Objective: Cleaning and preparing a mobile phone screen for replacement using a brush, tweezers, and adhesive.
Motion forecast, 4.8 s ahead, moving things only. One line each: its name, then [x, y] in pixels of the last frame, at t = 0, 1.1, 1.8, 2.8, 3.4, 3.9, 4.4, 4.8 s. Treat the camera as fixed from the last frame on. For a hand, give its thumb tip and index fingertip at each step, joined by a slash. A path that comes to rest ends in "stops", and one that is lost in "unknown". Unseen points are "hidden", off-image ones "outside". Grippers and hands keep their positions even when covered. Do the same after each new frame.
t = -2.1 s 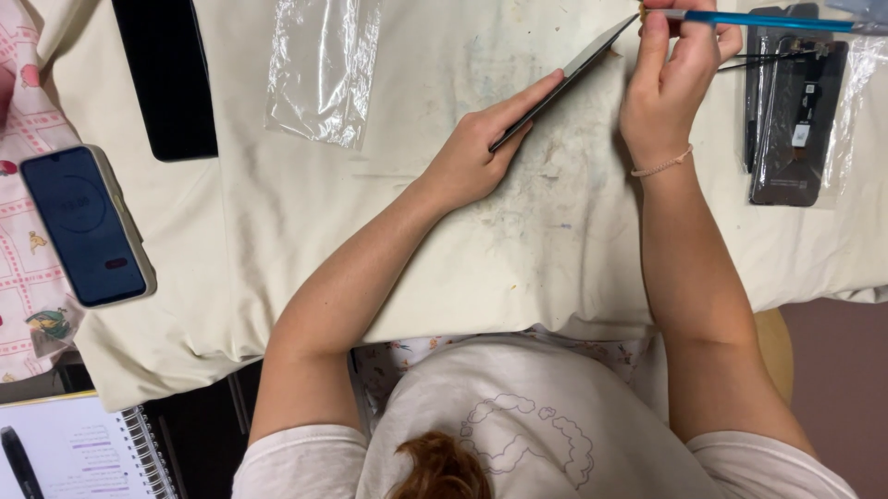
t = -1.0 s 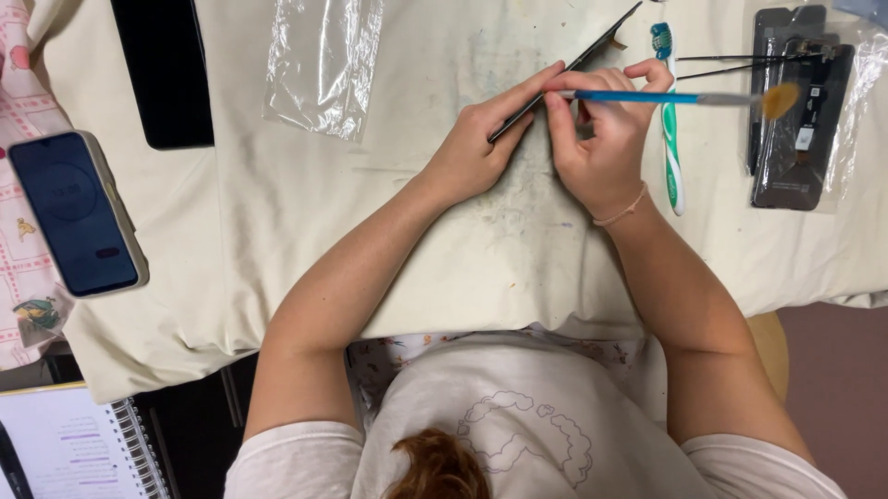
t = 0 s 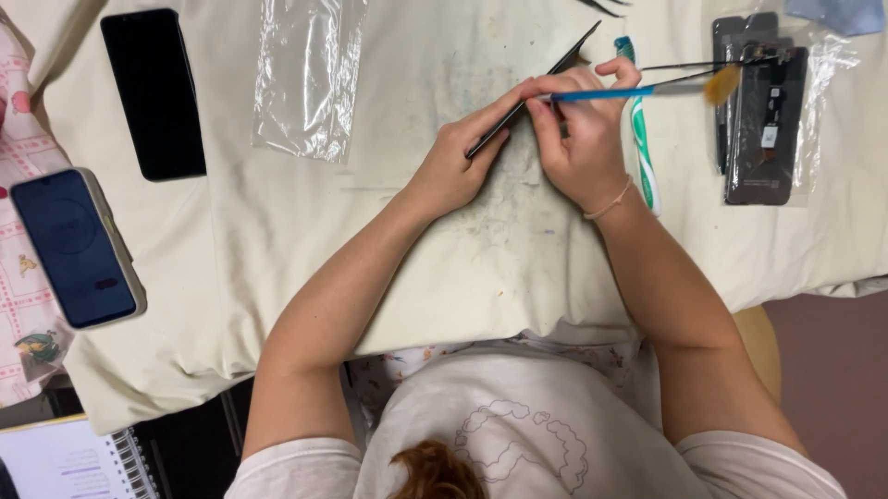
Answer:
phone screen panel with blue film and flex cable: [538, 87] [536, 89] [538, 88] [516, 70] [499, 61] [506, 71] [498, 86] [498, 97]
blue-handled brush: [627, 93] [673, 58] [568, 170] [709, 119] [733, 25] [722, 3] [684, 30] [662, 83]
left hand: [506, 129]/[528, 83] [505, 131]/[529, 84] [503, 134]/[525, 84] [497, 86]/[490, 71] [474, 98]/[481, 60] [508, 90]/[540, 10] [511, 87]/[549, 8] [527, 72]/[555, 6]
right hand: [541, 87]/[530, 89] [574, 57]/[564, 66] [491, 135]/[486, 138] [571, 61]/[555, 56] [584, 4]/outside [559, 24]/[542, 19] [528, 60]/[514, 63] [512, 86]/[498, 90]

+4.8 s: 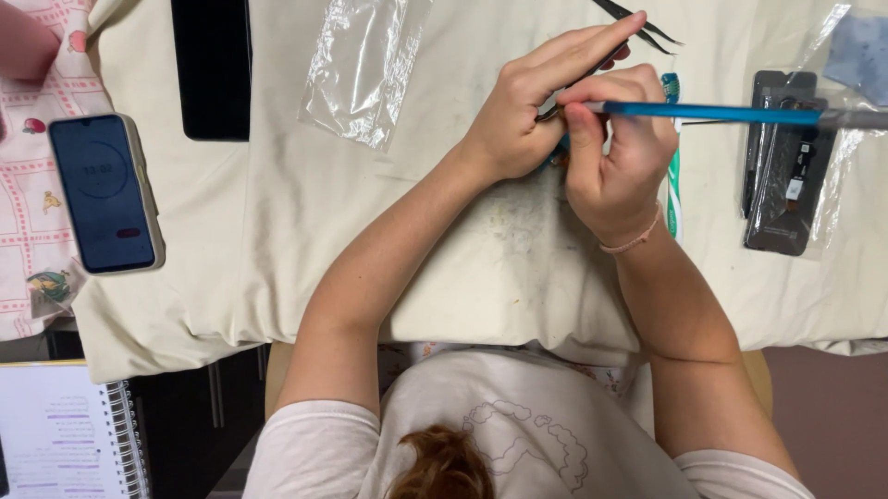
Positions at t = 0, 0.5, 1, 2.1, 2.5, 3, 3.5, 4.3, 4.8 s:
phone screen panel with blue film and flex cable: [558, 105] [579, 81] [570, 80] [562, 89] [559, 98] [578, 75] [565, 88] [572, 77] [567, 76]
blue-handled brush: [728, 114] [732, 131] [766, 63] [764, 87] [764, 80] [727, 142] [760, 90] [795, 53] [733, 127]
left hand: [590, 86]/[630, 27] [594, 86]/[629, 25] [563, 97]/[620, 27] [566, 96]/[625, 27] [574, 95]/[627, 29] [584, 87]/[626, 21] [567, 90]/[626, 25] [566, 95]/[625, 24] [585, 78]/[621, 20]
right hand: [581, 95]/[564, 97] [576, 98]/[560, 101] [629, 55]/[609, 55] [614, 61]/[597, 63] [600, 75]/[584, 79] [565, 103]/[550, 105] [624, 57]/[606, 57] [646, 39]/[630, 37] [585, 85]/[570, 85]

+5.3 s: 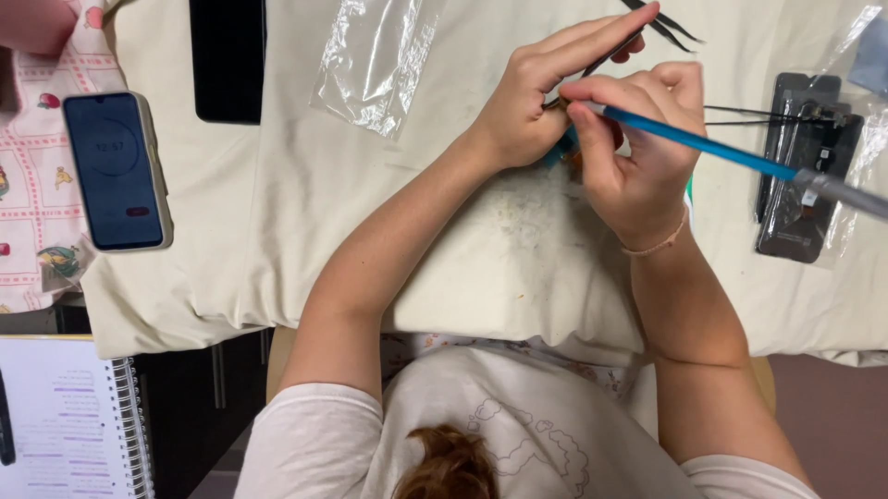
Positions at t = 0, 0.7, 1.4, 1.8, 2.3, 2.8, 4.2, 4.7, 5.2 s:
phone screen panel with blue film and flex cable: [588, 71] [585, 76] [509, 50] [524, 71] [540, 80] [533, 89] [538, 89] [553, 43] [582, 114]
blue-handled brush: [728, 152] [793, 77] [658, 31] [651, 34] [642, 39] stops
left hand: [601, 85]/[643, 16] [577, 96]/[644, 18] outside outside/[527, 2] [520, 3]/[556, 23] [522, 11]/[568, 37] outside/[603, 18] outside [527, 156]/[535, 122]
right hand: [586, 91]/[570, 94] [659, 42]/[635, 41] [629, 71]/[649, 100] [624, 31]/[602, 30] [566, 61]/[560, 78] [559, 93]/[563, 96] [560, 98]/[568, 98] [610, 105]/[575, 120] [635, 82]/[627, 75]

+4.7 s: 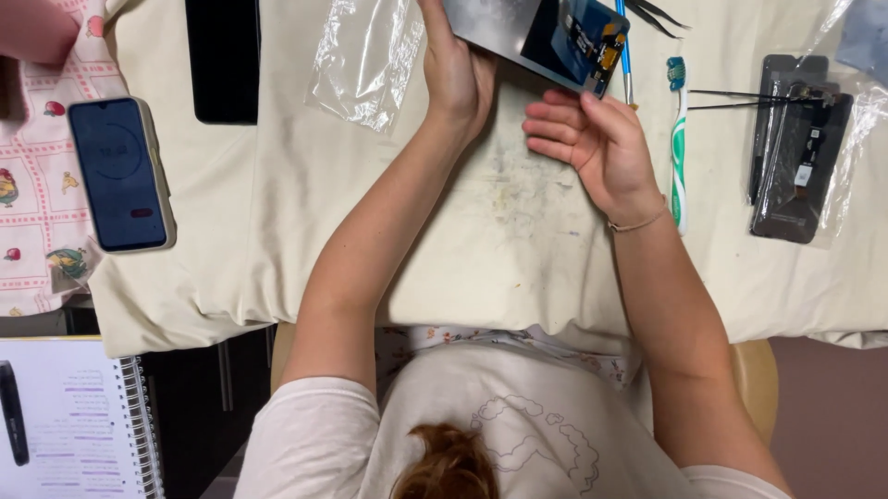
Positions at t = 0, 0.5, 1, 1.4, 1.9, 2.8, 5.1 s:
phone screen panel with blue film and flex cable: [534, 30] [567, 100] [548, 117] [534, 122] [530, 123] [535, 126] [572, 91]
left hand: outside [516, 144]/[522, 110] [519, 115]/[514, 83] [512, 116]/[519, 96] [509, 120]/[504, 75] [504, 137]/[513, 91] [585, 138]/[524, 29]
right hand: [593, 88]/[560, 106] [617, 66]/[610, 60] [588, 82]/[586, 60] [550, 133]/[589, 56] [554, 131]/[556, 92] [577, 76]/[577, 79] [643, 96]/[645, 76]

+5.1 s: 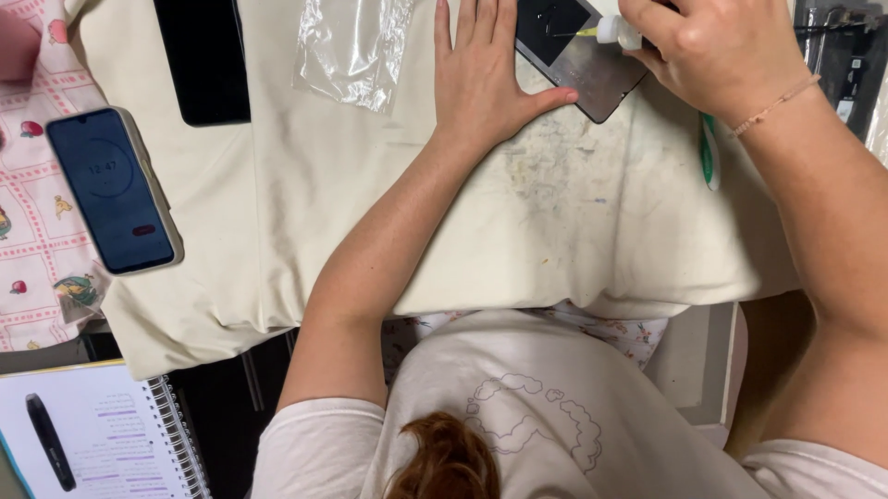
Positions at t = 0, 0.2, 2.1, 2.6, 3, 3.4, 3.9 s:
phone screen panel with blue film and flex cable: [569, 44] [568, 43] [587, 33] [576, 48] [567, 50] stops
blue-handled brush: hidden hidden hidden hidden hidden [655, 21] [622, 9]
small bottle with yellow needle tip: [635, 33] [659, 43] hidden hidden hidden hidden hidden
left hand: [587, 96]/outside [586, 99]/outside [557, 88]/[491, 42] [519, 101]/[497, 55] [519, 125]/[501, 89] [538, 128]/[500, 89] [524, 116]/[498, 94]
right hand: [646, 42]/[650, 18] [666, 53]/[674, 18] unknown

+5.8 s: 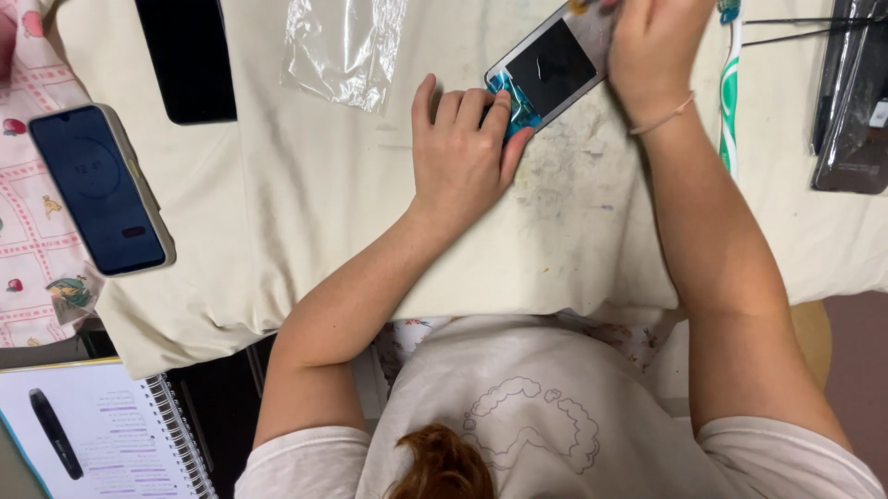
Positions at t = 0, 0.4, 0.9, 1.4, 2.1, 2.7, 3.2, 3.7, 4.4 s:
phone screen panel with blue film and flex cable: [569, 53] [560, 55] [550, 65] [562, 60] [563, 55] [577, 41] [573, 53] [579, 47] [569, 45]
blue-handled brush: [590, 4] [591, 19] [582, 28] [597, 38] [617, 52] [644, 58] [672, 30] [674, 23] [658, 40]
left hand: [531, 127]/[503, 96] [531, 126]/[501, 95] [530, 126]/[499, 97] [530, 123]/[498, 102] [530, 126]/[499, 102] [527, 129]/[495, 113] [530, 128]/[495, 110] [530, 126]/[497, 108] [532, 132]/[498, 102]
right hand: outside/[590, 31] [566, 15]/[541, 48] [568, 17]/[547, 43] unknown

